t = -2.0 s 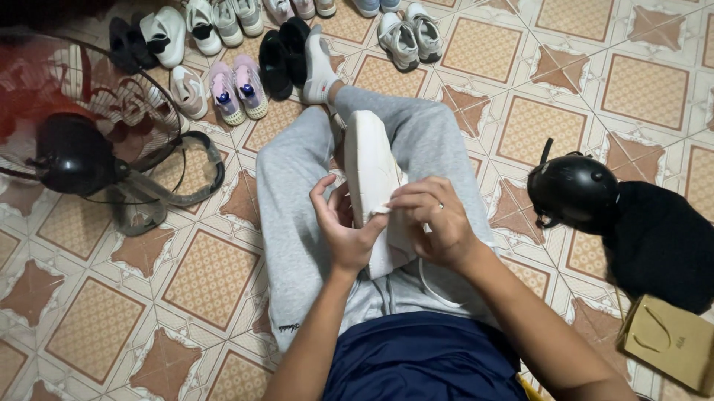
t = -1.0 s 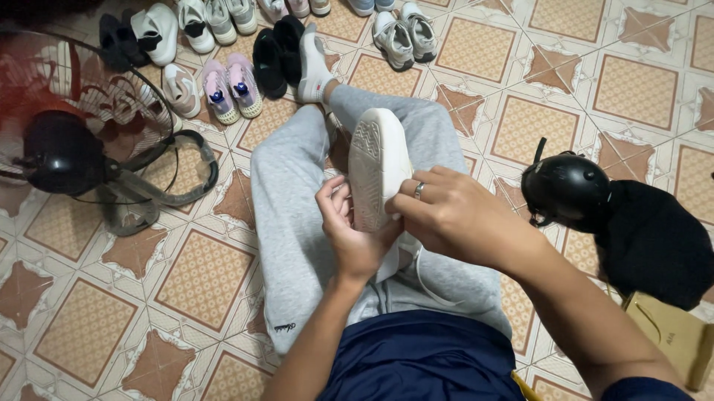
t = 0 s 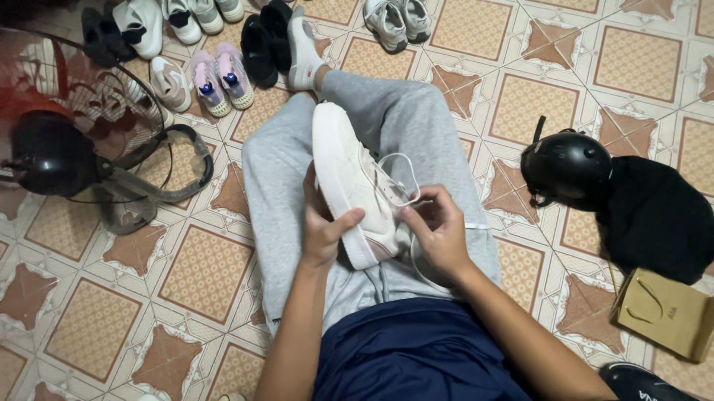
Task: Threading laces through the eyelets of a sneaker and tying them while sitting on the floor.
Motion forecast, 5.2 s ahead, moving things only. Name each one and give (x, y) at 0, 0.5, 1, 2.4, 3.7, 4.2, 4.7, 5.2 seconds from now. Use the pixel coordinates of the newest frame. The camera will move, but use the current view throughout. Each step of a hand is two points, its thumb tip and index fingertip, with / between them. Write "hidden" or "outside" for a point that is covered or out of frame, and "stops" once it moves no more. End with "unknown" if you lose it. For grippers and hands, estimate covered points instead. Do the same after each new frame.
white and pink sneaker: (357, 189) (337, 188) (336, 195) (321, 181) (326, 196) (347, 195) (377, 190) (359, 194)
white shoelace: (393, 185) (378, 198) (379, 199) (367, 219) (350, 203) (371, 185) (392, 209) (370, 188)
left hand: (371, 213)/(320, 162) (336, 231)/(334, 188) (343, 242)/(339, 198) (324, 211)/(316, 173) (297, 199)/(317, 180) (347, 198)/(347, 190) (374, 195)/(357, 195) (333, 165)/(343, 179)
right hand: (398, 209)/(410, 196) (395, 222)/(399, 209) (396, 227)/(390, 215) (452, 364)/(472, 371) (379, 230)/(386, 236) (407, 168)/(400, 203) (200, 252)/(215, 234) (386, 147)/(384, 151)

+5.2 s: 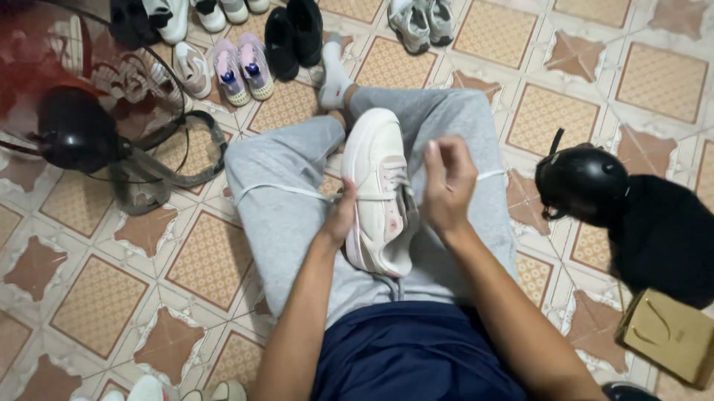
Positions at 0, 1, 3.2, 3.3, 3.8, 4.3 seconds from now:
white shoelace: (390, 187) (397, 179) (411, 186) (411, 186) (406, 184) (402, 184)
left hand: (357, 160)/(362, 176) (370, 179)/(380, 182) (344, 169)/(365, 168) (355, 169)/(379, 167) (352, 167)/(369, 173) (367, 169)/(380, 176)
right hand: (417, 146)/(414, 150) (409, 168)/(417, 154) outside (713, 183)/outside (428, 193)/(431, 183) (412, 192)/(410, 182)

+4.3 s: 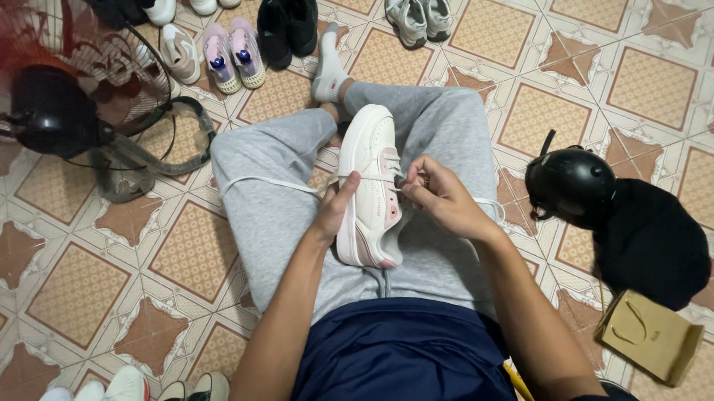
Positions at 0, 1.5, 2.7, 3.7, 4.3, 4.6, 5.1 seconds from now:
white and pink sneaker: (369, 187) (366, 186) (362, 184) (347, 172) (365, 186) stops
left hand: (361, 165)/(374, 173) (357, 163)/(369, 172) (332, 173)/(357, 168) (321, 172)/(338, 160) (340, 186)/(350, 166) (343, 182)/(354, 173) (349, 172)/(361, 178)
right hand: (406, 191)/(405, 180) (400, 206)/(409, 203) (414, 207)/(420, 209) (532, 202)/(539, 201) (419, 198)/(404, 179) (420, 200)/(409, 185) (449, 209)/(445, 211)

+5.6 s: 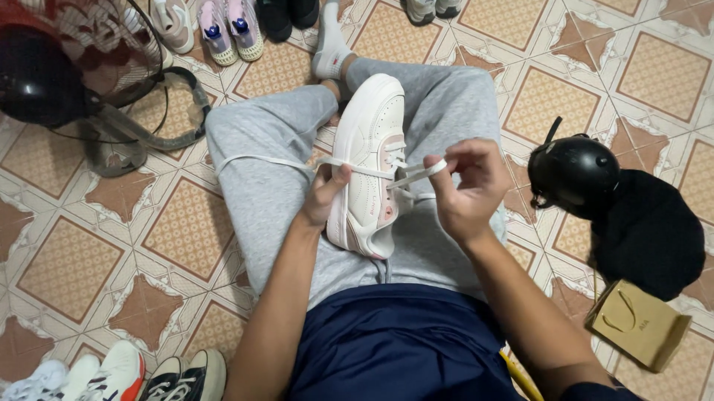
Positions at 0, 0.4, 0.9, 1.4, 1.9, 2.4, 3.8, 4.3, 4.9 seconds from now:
white and pink sneaker: (367, 167) (359, 160) (361, 161) (330, 155) (351, 175) (381, 187) (393, 197) (401, 195) (388, 188)
white shoelace: (402, 176) (401, 171) (401, 178) (383, 174) (378, 196) (378, 184) (443, 199) (490, 206) (416, 164)
left hand: (352, 163)/(366, 169) (342, 168)/(343, 136) (341, 180)/(336, 146) (293, 157)/(328, 123) (317, 187)/(343, 160) (382, 210)/(381, 184) (384, 189)/(389, 143) (402, 165)/(399, 131) (365, 148)/(378, 140)
right hand: (424, 151)/(448, 150) (445, 150)/(407, 163) (396, 196)/(399, 197) (492, 172)/(500, 178) (476, 213)/(471, 201) (395, 198)/(398, 187) (397, 65)/(421, 27) outside (700, 211)/(689, 208)

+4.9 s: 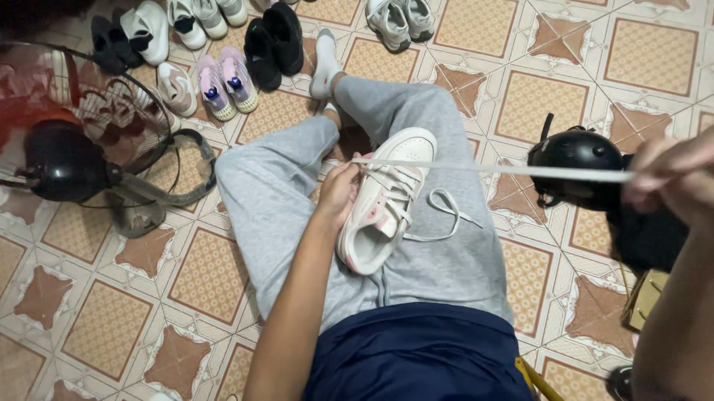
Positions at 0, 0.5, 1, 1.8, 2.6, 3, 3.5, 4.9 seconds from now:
white and pink sneaker: (386, 200) (383, 199) (385, 202) (394, 193) (386, 191) (376, 181) (370, 176) (357, 174)
white shoelace: (402, 175) (400, 185) (399, 193) (405, 179) (389, 191) (382, 185) (380, 187) (369, 191)
left hand: (358, 167)/(370, 158) (336, 166)/(365, 162) (358, 176)/(348, 165) (403, 216)/(370, 176) (384, 208)/(355, 167) (380, 203)/(338, 164) (380, 200)/(333, 170) (376, 199)/(336, 187)
right hand: (674, 179)/(662, 177) (514, 228)/(502, 224) (455, 242)/(449, 241) (431, 163)/(439, 143) (416, 195)/(400, 189) (417, 187)/(411, 185) (403, 180)/(407, 174) (384, 198)/(390, 181)

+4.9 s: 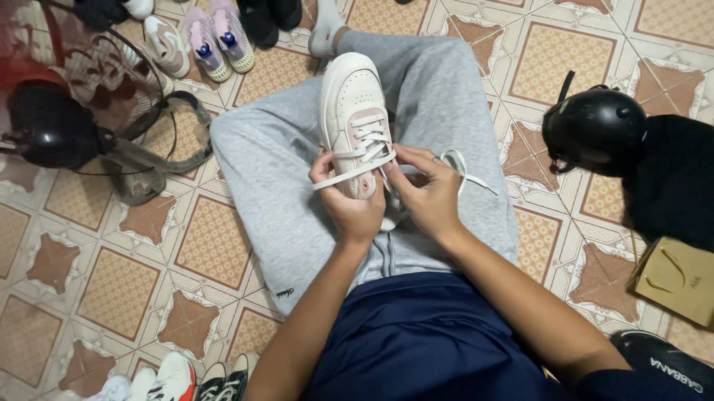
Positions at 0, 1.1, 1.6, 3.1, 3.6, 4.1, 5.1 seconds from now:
white shoelace: (371, 158) (378, 165) (380, 161) (376, 175) (373, 172) (375, 173) (381, 168)
left hand: (380, 166)/(335, 154) (392, 156)/(386, 153) (393, 159)/(386, 164) (257, 392)/(257, 387) unknown
right hand: (388, 165)/(395, 146) (389, 162)/(389, 151) (393, 166)/(393, 150) (394, 168)/(392, 149) (389, 163)/(387, 149) (391, 171)/(391, 155) (389, 179)/(392, 169)

